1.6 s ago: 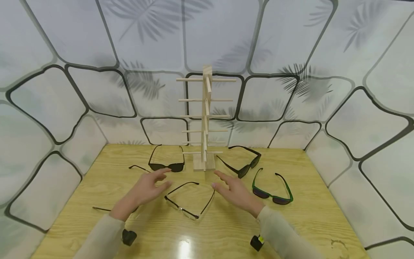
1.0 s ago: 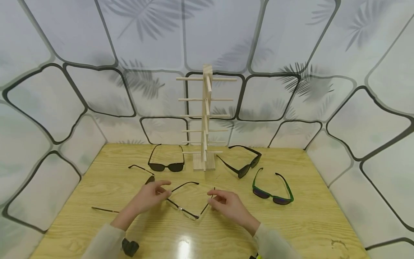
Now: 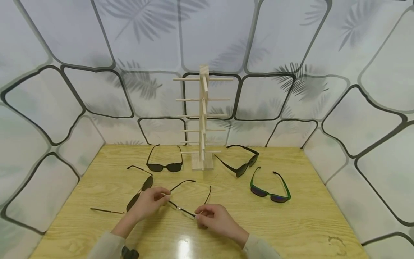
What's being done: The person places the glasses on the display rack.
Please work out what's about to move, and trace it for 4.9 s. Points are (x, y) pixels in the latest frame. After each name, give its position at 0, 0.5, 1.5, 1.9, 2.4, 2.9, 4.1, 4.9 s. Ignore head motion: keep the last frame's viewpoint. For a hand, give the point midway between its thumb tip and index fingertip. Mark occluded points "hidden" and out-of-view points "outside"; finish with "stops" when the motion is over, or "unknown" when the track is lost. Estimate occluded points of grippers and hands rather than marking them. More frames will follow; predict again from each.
black half-rim clear eyeglasses: (180, 208) (180, 209) (194, 195) (197, 189) (200, 182) (202, 175) (201, 165) (202, 159)
left hand: (171, 195) (170, 197) (178, 190) (181, 186) (183, 178) (186, 172) (183, 161) (185, 156)
right hand: (195, 214) (196, 213) (211, 191) (214, 183) (216, 176) (218, 168) (218, 158) (219, 154)

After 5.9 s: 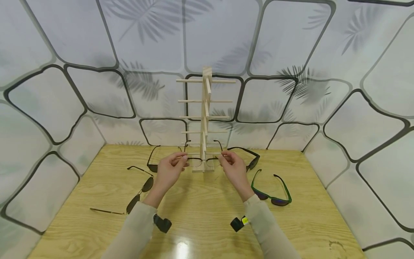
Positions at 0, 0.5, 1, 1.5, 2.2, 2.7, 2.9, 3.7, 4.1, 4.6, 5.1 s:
left hand: (188, 155) (188, 155) (189, 154) (188, 154) (181, 161) (164, 178) (157, 184) (124, 210) (115, 217) (118, 212) (120, 211)
right hand: (219, 154) (220, 155) (220, 156) (220, 156) (222, 158) (209, 168) (201, 171) (173, 178) (163, 179) (160, 176) (155, 175)

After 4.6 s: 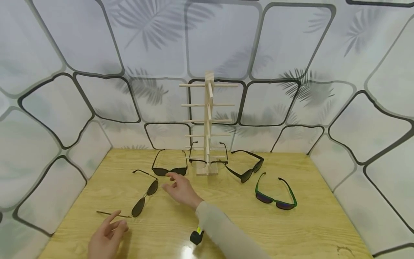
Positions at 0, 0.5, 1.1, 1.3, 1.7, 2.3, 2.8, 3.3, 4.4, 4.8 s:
metal-frame aviator sunglasses: (146, 196) (146, 196) (145, 196) (145, 197) (145, 197) (143, 201) (143, 204) (144, 202) (154, 187) (166, 181)
left hand: (124, 214) (125, 213) (128, 212) (129, 213) (129, 213) (129, 214) (125, 214) (125, 210) (134, 190) (143, 183)
right hand: (164, 179) (160, 178) (154, 179) (153, 180) (152, 181) (152, 184) (156, 185) (159, 185) (174, 172) (186, 168)

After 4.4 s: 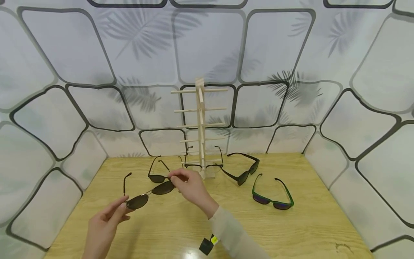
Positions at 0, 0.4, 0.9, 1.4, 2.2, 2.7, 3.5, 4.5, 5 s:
metal-frame aviator sunglasses: (149, 193) (161, 186) (172, 180) (185, 173) (199, 166) (202, 161) stops
left hand: (130, 198) (139, 189) (151, 181) (161, 173) (177, 165) (180, 160) (184, 155) stops
right hand: (170, 177) (181, 172) (195, 168) (207, 164) (221, 158) (224, 153) (224, 150) (224, 151) (222, 153)

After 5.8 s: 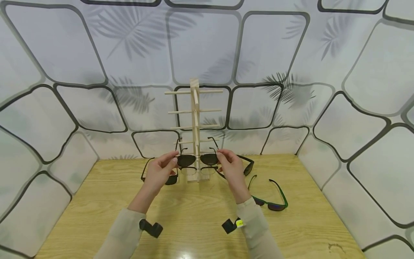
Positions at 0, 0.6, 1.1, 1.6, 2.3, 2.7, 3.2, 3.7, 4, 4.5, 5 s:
black sunglasses with thin arms: (167, 179) (167, 179) (167, 179) (167, 179) (167, 179) (167, 179) (167, 179) (167, 179) (157, 181) (161, 180) (157, 181)
left hand: (178, 155) (177, 154) (178, 154) (171, 156) (151, 176) (141, 180) (141, 177) (142, 176) (143, 176) (143, 177) (140, 178)
right hand: (217, 152) (217, 152) (217, 152) (223, 156) (206, 184) (181, 193) (167, 185) (169, 181) (170, 181) (172, 179) (169, 182)

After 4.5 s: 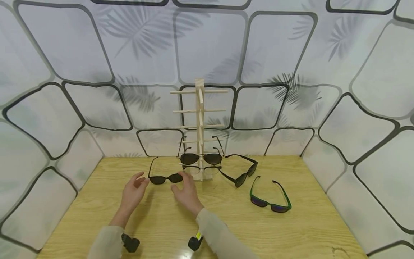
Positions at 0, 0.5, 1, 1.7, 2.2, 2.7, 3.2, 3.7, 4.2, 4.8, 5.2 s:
black sunglasses with thin arms: (167, 178) (163, 179) (165, 190) (165, 204) (164, 206) (160, 204) (156, 200) (156, 195) (157, 189) (158, 182) (163, 177)
left hand: (147, 175) (144, 176) (143, 184) (147, 197) (146, 199) (141, 198) (136, 193) (132, 189) (133, 179) (136, 171) (139, 167)
right hand: (175, 178) (173, 180) (177, 184) (180, 189) (180, 190) (176, 190) (173, 185) (172, 179) (174, 171) (179, 165) (185, 160)

